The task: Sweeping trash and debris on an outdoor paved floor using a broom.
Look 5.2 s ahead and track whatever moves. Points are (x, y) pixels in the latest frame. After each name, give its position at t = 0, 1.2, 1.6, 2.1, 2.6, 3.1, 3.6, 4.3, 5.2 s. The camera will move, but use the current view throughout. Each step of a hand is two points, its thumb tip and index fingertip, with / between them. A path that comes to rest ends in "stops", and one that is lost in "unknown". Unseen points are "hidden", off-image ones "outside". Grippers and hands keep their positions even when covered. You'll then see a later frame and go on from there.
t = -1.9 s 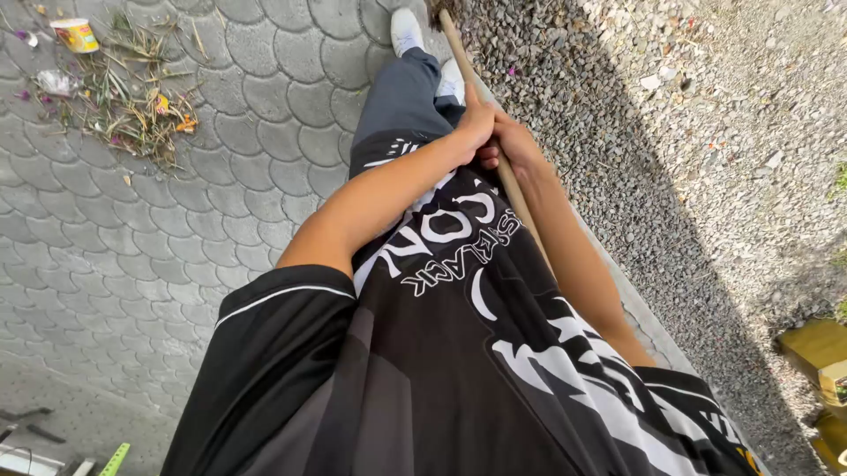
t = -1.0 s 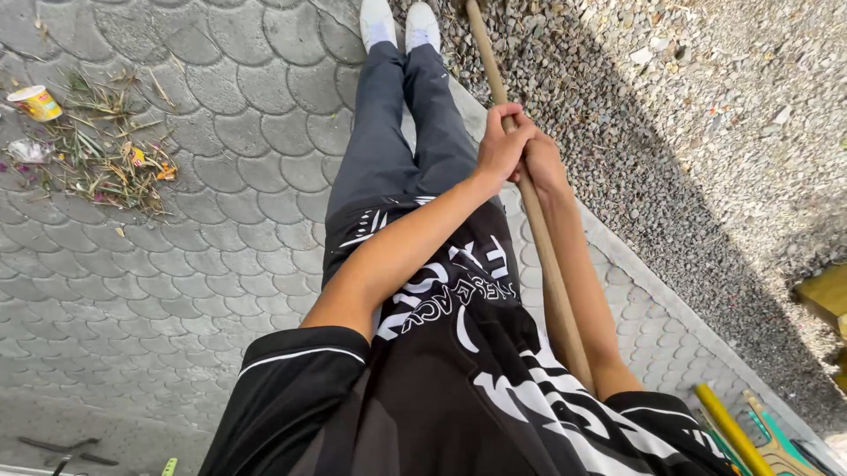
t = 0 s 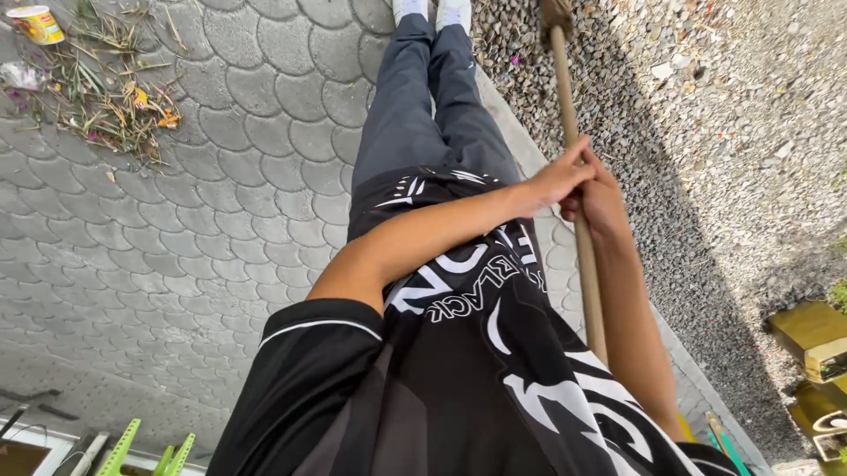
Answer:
stick broom with wooden handle: (569, 122) outside outside outside outside outside outside outside outside
left hand: (606, 174)/(600, 136) (445, 28)/(445, 18) (434, 9)/(441, 13) outside outside outside outside outside outside
right hand: (577, 169)/(580, 141) outside outside outside outside outside outside outside outside

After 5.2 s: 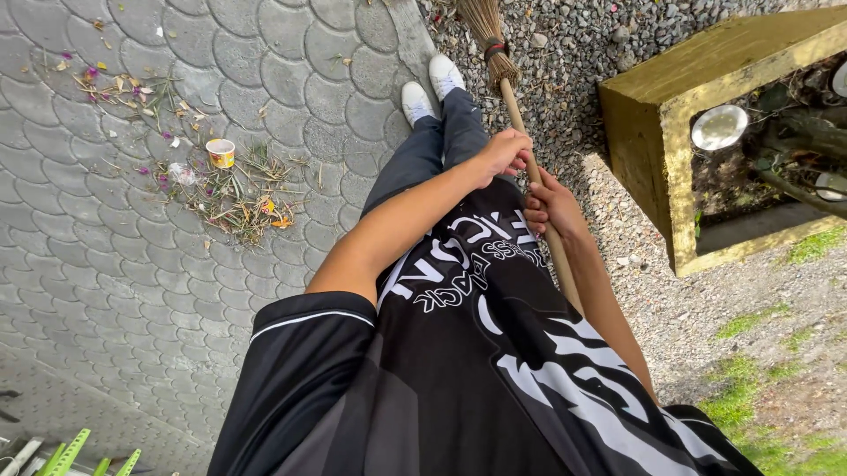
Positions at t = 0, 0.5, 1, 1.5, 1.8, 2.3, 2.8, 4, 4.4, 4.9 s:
stick broom with wooden handle: (516, 119) (536, 137) (501, 101) (407, 149) (406, 231) (414, 224) (387, 284) (351, 335) (324, 316) (342, 360)
left hand: (531, 144)/(530, 144) (525, 146)/(521, 145) (500, 102)/(499, 104) (422, 123)/(435, 121) (417, 210)/(426, 204) (430, 261)/(435, 253) (394, 276)/(394, 272) (356, 326)/(362, 320) (357, 305)/(361, 295) (350, 345)/(354, 340)
right hand: (534, 182)/(538, 163) (537, 179)/(546, 150) (517, 140)/(507, 124) (473, 187)/(461, 174) (429, 256)/(426, 229) (429, 226)/(435, 218) (404, 301)/(407, 281) (355, 348)/(344, 345) (338, 325)/(334, 313) (345, 375)/(340, 370)

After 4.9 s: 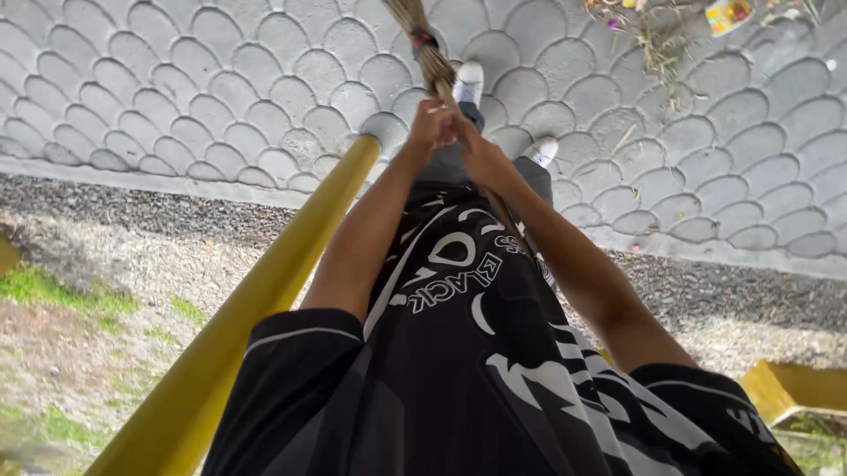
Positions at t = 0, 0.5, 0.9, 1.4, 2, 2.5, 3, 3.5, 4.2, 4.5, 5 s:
stick broom with wooden handle: (446, 95) (521, 96) (552, 163) outside (668, 107) outside (708, 35) outside outside outside (657, 130)
left hand: (450, 107)/(441, 98) (465, 103)/(465, 108) (549, 134)/(541, 136) outside (620, 99)/(598, 103) outside outside outside outside outside (640, 194)/(615, 156)
right hand: (463, 150)/(459, 122) (517, 120)/(524, 104) (547, 198)/(561, 184) (511, 20)/outside (649, 149)/(654, 134) outside (687, 56)/(683, 65) outside outside outside (648, 132)/(659, 133)

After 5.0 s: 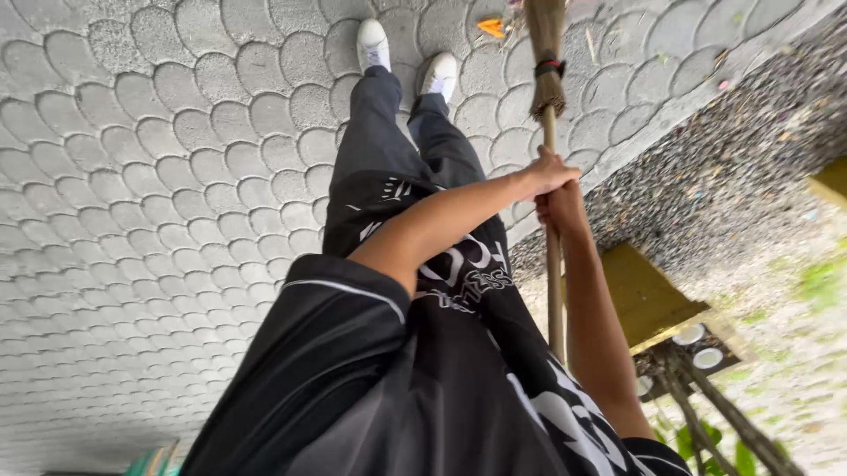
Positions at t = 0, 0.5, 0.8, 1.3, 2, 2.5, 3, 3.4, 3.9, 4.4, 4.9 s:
stick broom with wooden handle: (549, 135) (324, 88) (242, 70) (365, 61) outside outside outside outside outside outside outside
left hand: (588, 176)/(552, 153) (359, 87)/(366, 96) (275, 75)/(292, 85) (371, 36)/(374, 50) outside outside outside outside outside outside outside
right hand: (529, 174)/(545, 150) (357, 154)/(344, 122) (254, 91)/(247, 94) (374, 123)/(386, 119) outside outside (457, 2)/outside (429, 18)/outside outside outside outside

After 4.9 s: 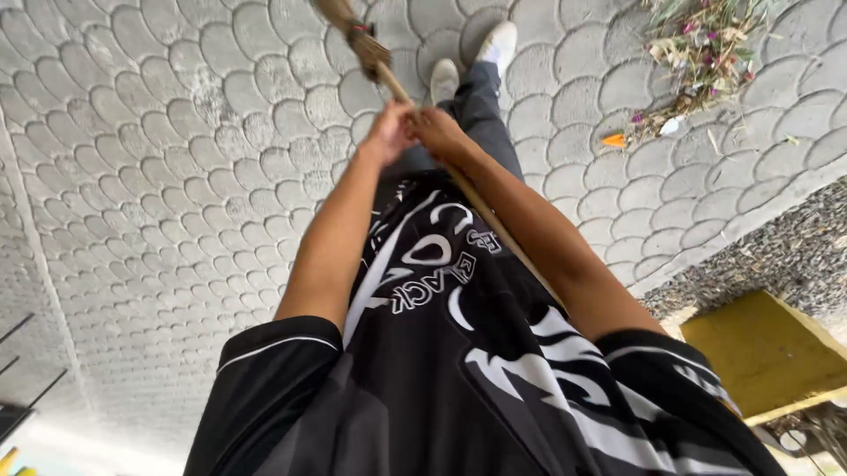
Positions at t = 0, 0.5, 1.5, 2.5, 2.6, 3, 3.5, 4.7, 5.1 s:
stick broom with wooden handle: (397, 90) (597, 115) (503, 63) (590, 21) (620, 39) outside outside outside outside
left hand: (409, 99)/(411, 103) (625, 156)/(595, 125) (519, 88)/(510, 86) (571, 26)/(568, 24) (611, 39)/(603, 36) outside outside outside outside
right hand: (415, 133)/(417, 130) (592, 155)/(581, 162) (491, 97)/(507, 76) (584, 41)/(572, 48) (610, 63)/(594, 70) outside outside outside outside

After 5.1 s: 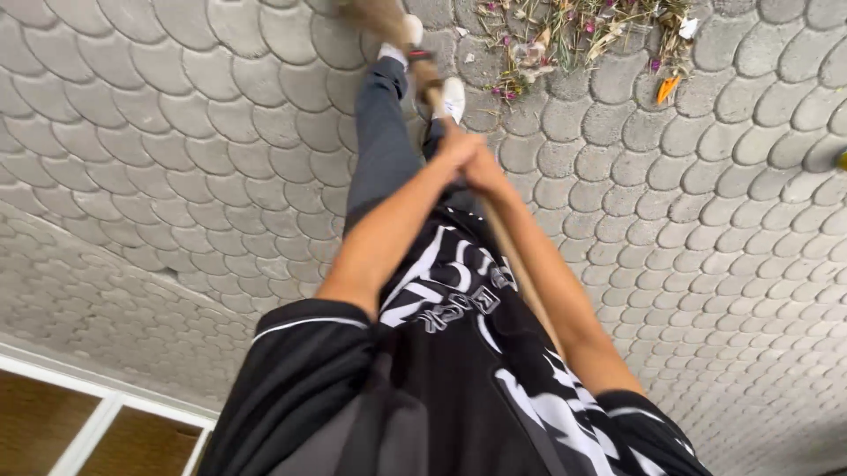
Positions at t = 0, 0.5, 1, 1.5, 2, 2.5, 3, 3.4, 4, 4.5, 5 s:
stick broom with wooden handle: (442, 114) (359, 100) (397, 84) (401, 130) (414, 164) (457, 63) (348, 171) (370, 24) (311, 96) outside outside
left hand: (483, 142)/(446, 114) (395, 136)/(363, 102) (420, 126)/(388, 64) (402, 168)/(399, 157) (411, 160)/(385, 147) (416, 86)/(422, 54) (293, 184)/(329, 154) (320, 32)/(353, 12) (257, 89)/(296, 80) outside outside
right hand: (468, 162)/(470, 175) (378, 162)/(386, 171) (398, 142)/(401, 141) (389, 178)/(397, 165) (369, 186)/(363, 173) (413, 102)/(416, 94) (292, 181)/(304, 183) (299, 29)/(311, 26) (219, 65)/(229, 62) outside outside

